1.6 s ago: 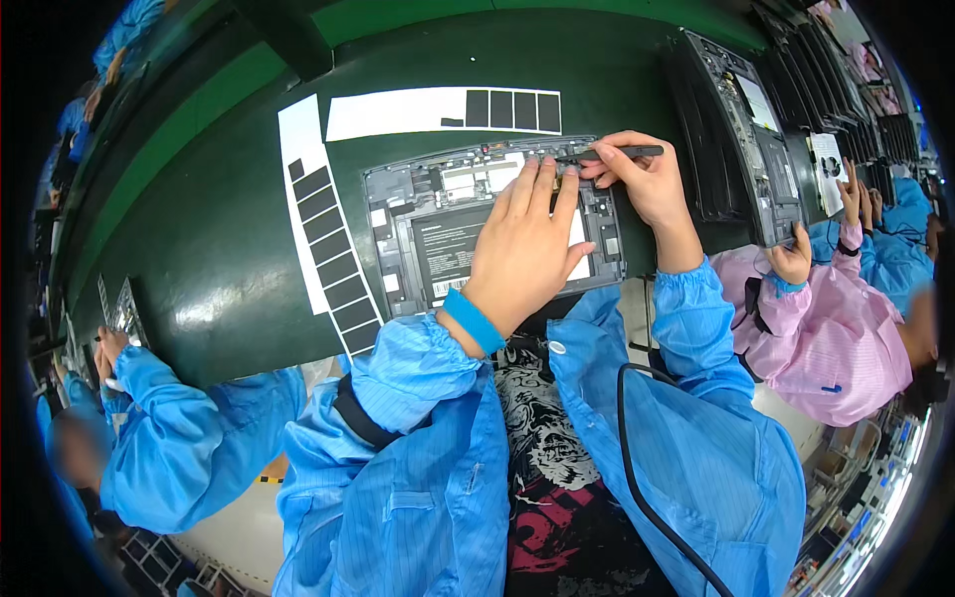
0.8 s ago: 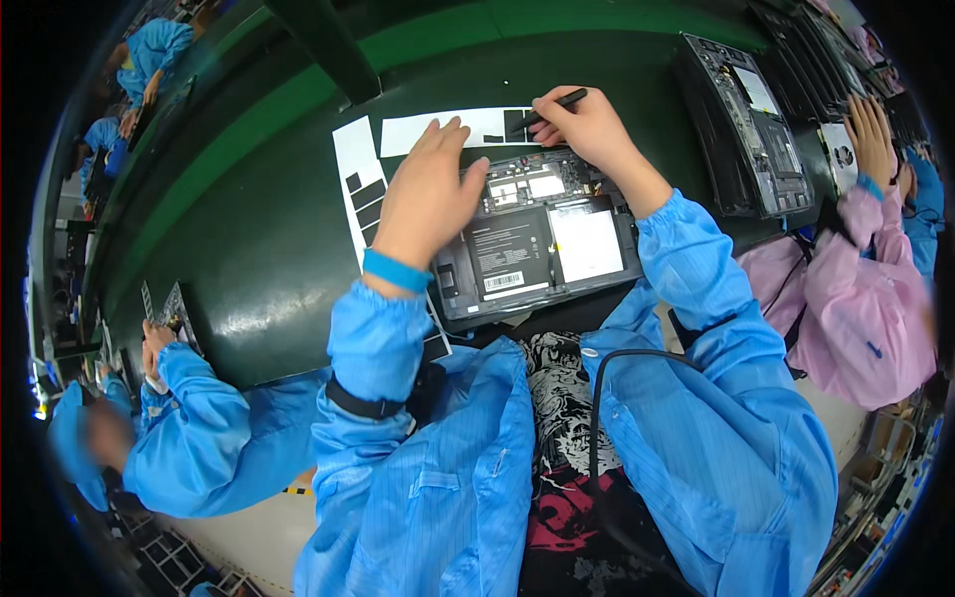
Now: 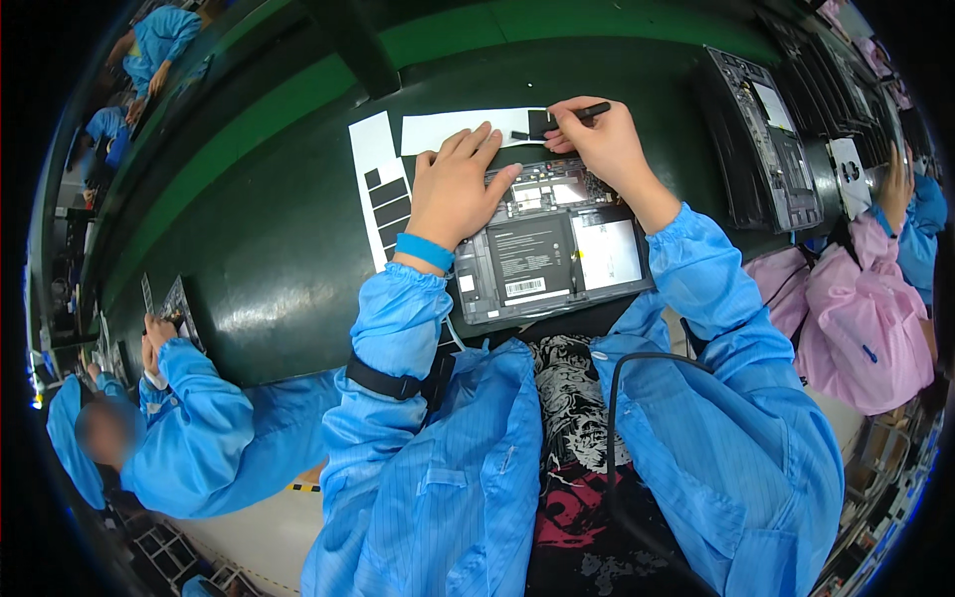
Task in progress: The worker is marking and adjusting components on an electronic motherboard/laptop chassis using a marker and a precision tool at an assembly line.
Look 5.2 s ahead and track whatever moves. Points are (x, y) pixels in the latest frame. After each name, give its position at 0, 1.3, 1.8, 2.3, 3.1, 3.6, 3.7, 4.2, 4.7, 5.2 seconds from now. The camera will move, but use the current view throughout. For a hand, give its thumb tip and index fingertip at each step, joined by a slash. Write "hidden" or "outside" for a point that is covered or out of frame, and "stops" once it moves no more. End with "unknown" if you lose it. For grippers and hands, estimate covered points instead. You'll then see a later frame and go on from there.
black tweezers: (575, 116) (614, 146) (607, 154) (608, 154) (612, 152) (609, 152) (610, 150) (614, 151) (627, 142) (619, 142)
small black tape piece: (519, 136) (557, 165) (551, 170) (558, 167) (554, 166) (553, 166) (555, 166) (551, 172) hidden hidden
left hand: (513, 170)/(497, 135) (544, 169)/(524, 184) (539, 173)/(521, 186) (543, 171)/(507, 185) (543, 176)/(501, 183) (532, 151)/(497, 183) (530, 150)/(497, 183) (535, 167)/(504, 190) (551, 178)/(504, 181) (547, 179)/(502, 187)
right hand: (555, 112)/(549, 114) (597, 143)/(585, 142) (591, 150)/(583, 152) (593, 150)/(585, 151) (594, 149)/(586, 150) (591, 149)/(584, 150) (592, 149)/(582, 149) (595, 147)/(589, 152) (609, 135)/(601, 141) (601, 132)/(596, 142)

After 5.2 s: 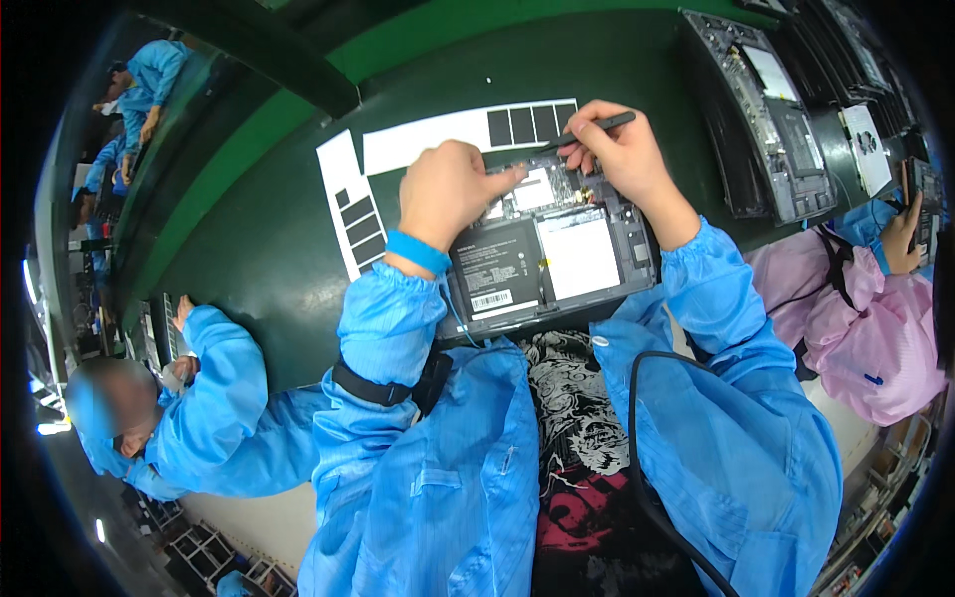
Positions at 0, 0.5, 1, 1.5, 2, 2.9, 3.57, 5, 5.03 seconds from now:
black tweezers: (591, 130) (662, 216) hidden hidden hidden hidden hidden (365, 153) (368, 146)
open laptop chassis: (533, 246) (525, 234) (294, 226) (284, 253) (195, 339) stops
open laptop chassis: (768, 113) (768, 113) (768, 113) (768, 113) (764, 103) (526, 235) (513, 244) stops
left hand: (517, 177)/(472, 190) (457, 299)/(413, 249) (245, 312)/(219, 298) (239, 303)/(231, 289) (771, 172)/(714, 106) (403, 197)/(401, 150) (400, 261)/(378, 221) (404, 235)/(372, 208) (402, 235)/(370, 210)
right hand: (570, 121)/(567, 133) (648, 211)/(640, 189) (376, 204)/(334, 186) (342, 237)/(332, 213) (810, 156)/(813, 144) (657, 191)/(656, 173) (620, 99)/(578, 99) (350, 158)/(347, 151) (356, 150)/(353, 143)

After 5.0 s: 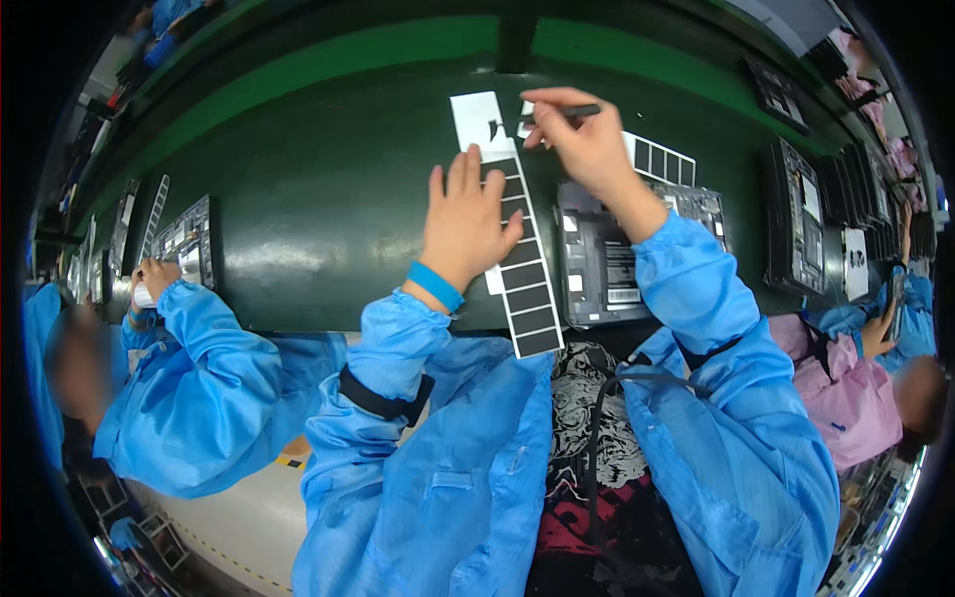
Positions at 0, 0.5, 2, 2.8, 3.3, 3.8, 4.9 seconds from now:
black tweezers: (558, 115) (676, 189) (661, 192) (507, 126) (530, 109) (736, 204) (719, 209)
small black tape piece: (494, 130) (618, 191) (610, 185) hidden hidden hidden hidden
small black tape piece: hidden (469, 155) (469, 155) (469, 155) (475, 135) (697, 202) (677, 209)
left hand: (513, 212)/(493, 175) (558, 222)/(552, 192) (604, 247)/(608, 200) (515, 225)/(505, 180) (518, 227)/(509, 182) (528, 203)/(521, 160) (695, 295)/(699, 259)
right hand: (541, 111)/(528, 105) (674, 181)/(658, 178) (665, 184)/(649, 178) (493, 122)/(496, 129) (518, 102)/(508, 103) (734, 191)/(722, 180) (715, 201)/(705, 200)

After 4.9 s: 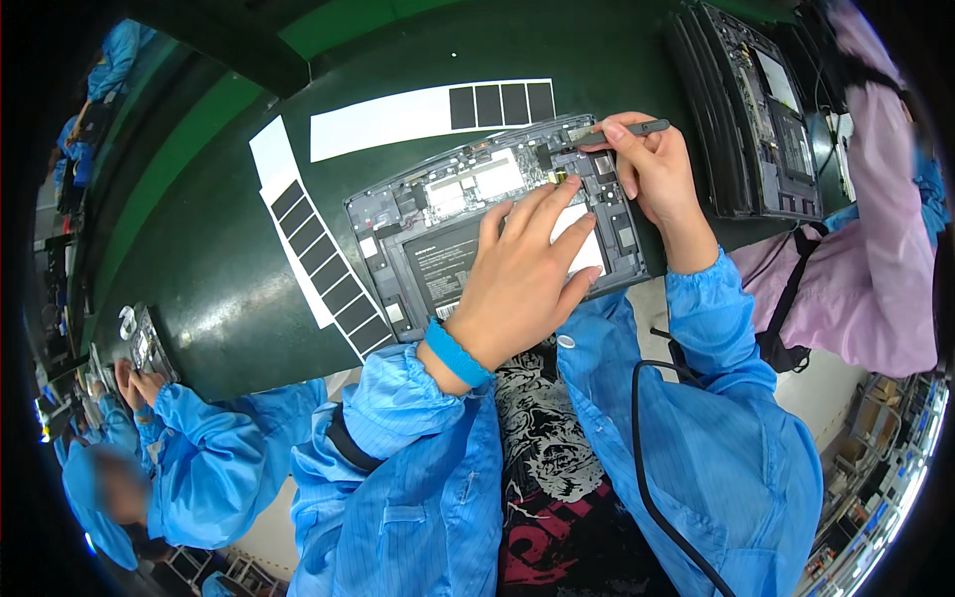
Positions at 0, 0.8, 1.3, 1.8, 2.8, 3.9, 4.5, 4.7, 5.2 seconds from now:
black tweezers: (618, 134) (619, 137) (619, 137) (615, 138) (516, 58) (516, 66) (568, 35) (604, 80) (578, 128)
small black tape piece: hidden hidden hidden hidden (461, 92) (461, 92) (475, 56) (513, 96) (495, 149)
right hand: (607, 126)/(596, 126) (610, 128)/(598, 129) (606, 129)/(597, 128) (604, 129)/(596, 130) (499, 55)/(502, 65) (497, 62)/(500, 68) (553, 27)/(536, 23) (595, 62)/(573, 58) (564, 120)/(546, 114)

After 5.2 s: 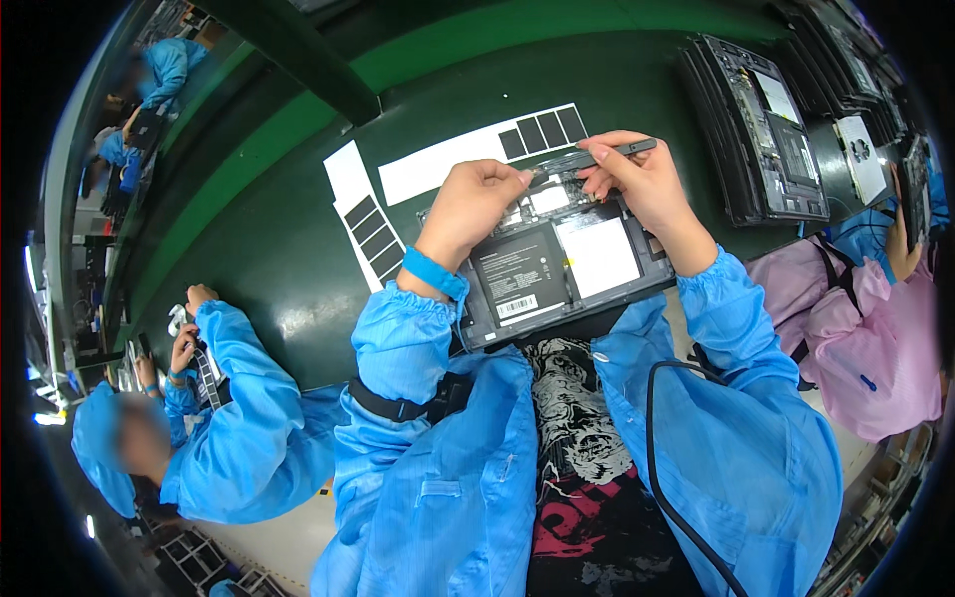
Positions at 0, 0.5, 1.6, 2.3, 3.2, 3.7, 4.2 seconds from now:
black tweezers: (606, 154) (594, 160) (589, 164) (590, 167) (617, 144) hidden hidden
open laptop chassis: (548, 252) (548, 252) (548, 252) (548, 252) (548, 252) (551, 235) (284, 267)
left hand: (527, 175)/(523, 188) (521, 178)/(507, 189) (528, 177)/(510, 187) (526, 178)/(507, 188) (536, 177)/(483, 184) (508, 270)/(443, 230) (243, 304)/(210, 298)
right hand: (594, 147)/(580, 144) (578, 155)/(566, 153) (577, 163)/(567, 162) (577, 165)/(567, 165) (603, 134)/(592, 138) (672, 192)/(663, 171) (374, 196)/(358, 182)

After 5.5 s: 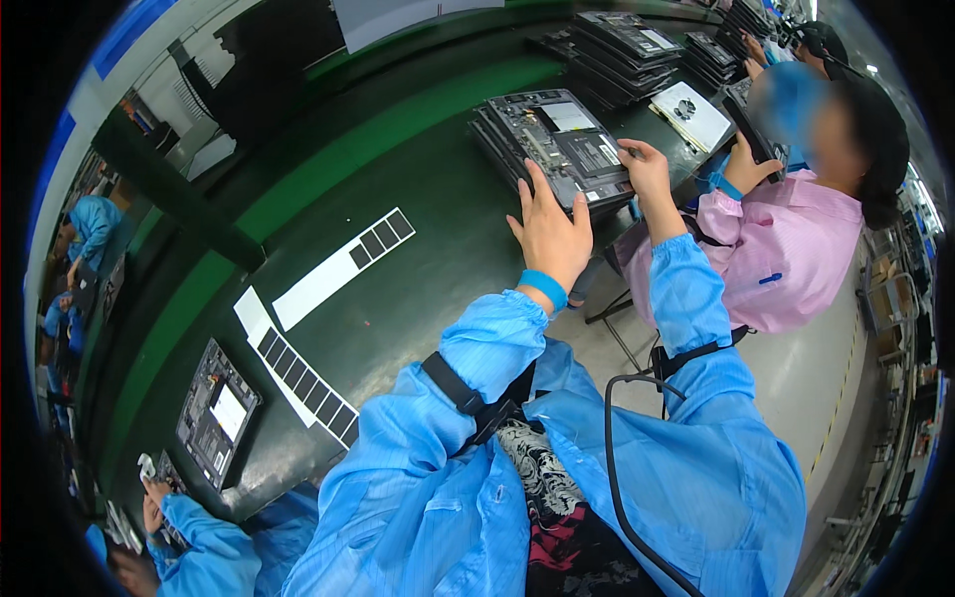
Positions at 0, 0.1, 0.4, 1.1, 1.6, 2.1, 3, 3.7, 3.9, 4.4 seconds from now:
black tweezers: hidden hidden hidden hidden hidden (391, 212) (391, 216) (397, 196) (403, 224) (405, 242)
open laptop chassis: (560, 146) (557, 144) (563, 113) (403, 327) stops
small black tape piece: hidden hidden hidden hidden hidden (356, 252) (356, 252) (357, 225) (360, 271) (373, 278)
left hand: (581, 198)/(525, 164) (580, 202)/(526, 166) (608, 174)/(528, 138) (326, 325)/(310, 313) (350, 304)/(346, 295) (383, 290)/(366, 262) (384, 290)/(361, 260) (380, 288)/(361, 260) (337, 265)/(338, 269) (374, 285)/(373, 300)
right hand: (618, 150)/(616, 144) (617, 152)/(616, 145) (625, 143)/(626, 133) (489, 258)/(486, 253) (442, 185)/(434, 190) (377, 217)/(379, 224) (377, 217)/(376, 223) (380, 199)/(373, 203) (385, 221)/(379, 223) (389, 246)/(388, 242)

